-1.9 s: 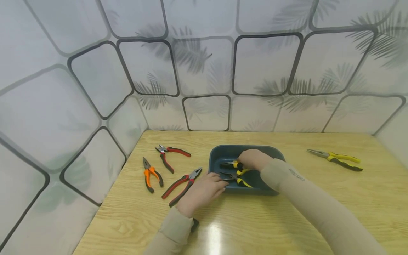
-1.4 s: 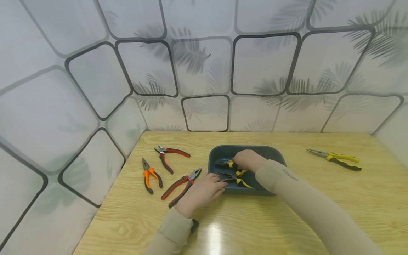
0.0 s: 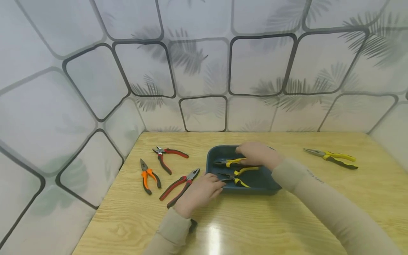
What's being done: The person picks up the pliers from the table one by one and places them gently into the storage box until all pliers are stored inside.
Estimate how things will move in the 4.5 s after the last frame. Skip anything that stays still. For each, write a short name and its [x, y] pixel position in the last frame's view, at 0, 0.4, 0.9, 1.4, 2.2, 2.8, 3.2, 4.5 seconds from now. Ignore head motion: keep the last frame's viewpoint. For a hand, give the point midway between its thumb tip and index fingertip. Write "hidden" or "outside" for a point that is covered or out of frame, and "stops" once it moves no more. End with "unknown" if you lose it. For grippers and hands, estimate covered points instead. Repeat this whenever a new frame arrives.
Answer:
yellow and black needle-nose pliers: [330, 156] [330, 156] [330, 156] [330, 156] [319, 152] [321, 152] hidden [324, 162]
right hand: [237, 159] [246, 155] [265, 149] [290, 147] [315, 153] [322, 158] unknown

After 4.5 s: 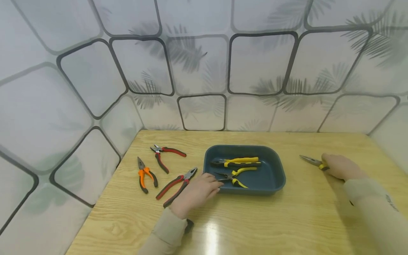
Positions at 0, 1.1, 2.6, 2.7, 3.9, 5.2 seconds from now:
yellow and black needle-nose pliers: [323, 165] [309, 156] [245, 170] [243, 171] [233, 175] [234, 174]
right hand: [323, 169] [309, 161] [248, 174] [247, 175] [235, 178] [234, 176]

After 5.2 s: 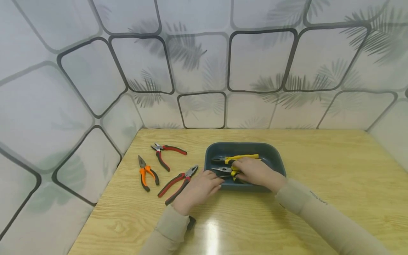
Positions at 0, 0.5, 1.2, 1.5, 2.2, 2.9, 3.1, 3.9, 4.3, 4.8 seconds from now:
right hand: [235, 173] [237, 171] [246, 166] [250, 167] [258, 174] [260, 180] [259, 182] [267, 187] [269, 190] [269, 191]

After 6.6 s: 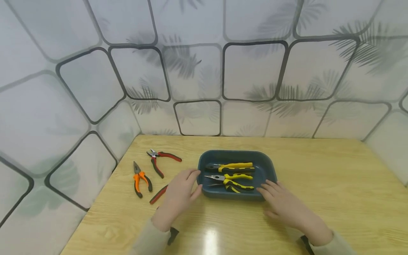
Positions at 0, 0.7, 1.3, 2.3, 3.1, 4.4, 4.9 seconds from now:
large red and black combination pliers: [162, 192] [177, 187] [177, 187] [185, 170] [196, 170] [208, 172] [212, 172]
left hand: [201, 178] [173, 199] [172, 199] [178, 183] [189, 181] [204, 183] [208, 181]

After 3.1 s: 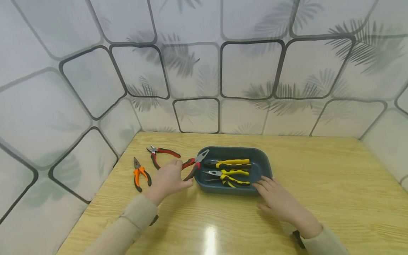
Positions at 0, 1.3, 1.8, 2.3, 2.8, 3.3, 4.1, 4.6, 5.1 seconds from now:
large red and black combination pliers: [192, 164] [204, 166] [207, 167] [210, 177] [212, 181] [214, 180] [219, 175] stops
left hand: [186, 176] [201, 178] [205, 176] [215, 166] [223, 168] [223, 167] [224, 167] [226, 166] [225, 170]

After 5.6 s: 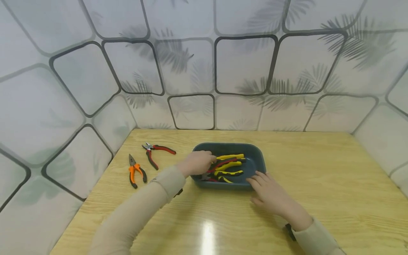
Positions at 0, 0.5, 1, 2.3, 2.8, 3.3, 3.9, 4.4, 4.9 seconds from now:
orange and black pliers: [135, 169] [135, 169] [135, 169] [136, 165] [143, 172] [151, 177] [162, 170] [194, 147] [212, 144]
left hand: [213, 162] [192, 162] [167, 172] [142, 177] [154, 182] [160, 183] [169, 175] [203, 149] [224, 148]

